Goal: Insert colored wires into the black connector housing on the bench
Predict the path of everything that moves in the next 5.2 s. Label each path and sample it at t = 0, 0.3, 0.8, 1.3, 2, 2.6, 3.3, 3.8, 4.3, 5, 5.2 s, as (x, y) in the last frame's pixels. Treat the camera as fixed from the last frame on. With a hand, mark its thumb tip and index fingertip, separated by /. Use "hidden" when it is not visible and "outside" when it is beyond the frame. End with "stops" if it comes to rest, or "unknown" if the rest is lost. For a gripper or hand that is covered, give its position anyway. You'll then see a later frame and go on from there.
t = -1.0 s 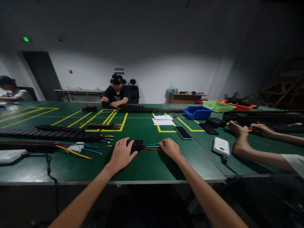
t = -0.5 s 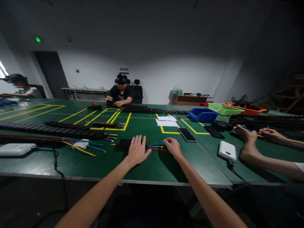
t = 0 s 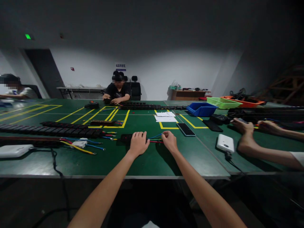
right hand: (163, 135)/(162, 133) (163, 138)/(163, 136) (163, 138)/(163, 137) (163, 137)/(163, 138) (160, 136)/(159, 129) (162, 137)/(162, 137) (162, 137)/(163, 136) (158, 137)/(158, 128) (161, 138)/(162, 134) (161, 138)/(161, 139) (161, 138)/(161, 138)

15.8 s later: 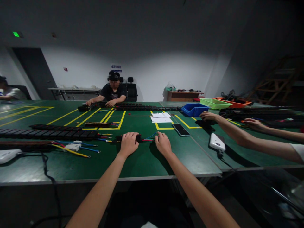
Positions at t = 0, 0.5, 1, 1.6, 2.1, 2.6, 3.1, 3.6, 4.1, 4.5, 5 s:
left hand: (136, 141)/(139, 135) (136, 141)/(139, 135) (136, 140)/(139, 135) (136, 140)/(139, 135) (136, 140)/(139, 135) (136, 140)/(139, 134) (136, 140)/(139, 135) (144, 141)/(139, 134) (143, 143)/(137, 135) (142, 139)/(136, 132) (140, 137)/(134, 131)
right hand: (156, 136)/(157, 132) (154, 138)/(155, 128) (155, 137)/(156, 128) (154, 137)/(153, 127) (157, 137)/(157, 134) (155, 137)/(154, 129) (157, 138)/(158, 135) (158, 137)/(157, 133) (158, 137)/(157, 136) (160, 131)/(158, 132) (157, 132)/(157, 129)

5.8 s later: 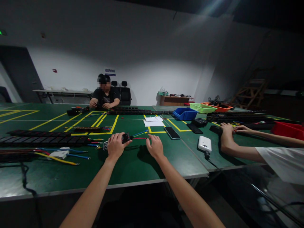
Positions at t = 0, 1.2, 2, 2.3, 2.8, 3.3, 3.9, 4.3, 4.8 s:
right hand: (148, 138)/(147, 135) (150, 138)/(150, 134) (148, 141)/(150, 134) (148, 142)/(148, 138) (144, 143)/(148, 141) (152, 137)/(151, 142) (150, 139)/(151, 135) (149, 139)/(150, 138) (149, 139)/(150, 138)

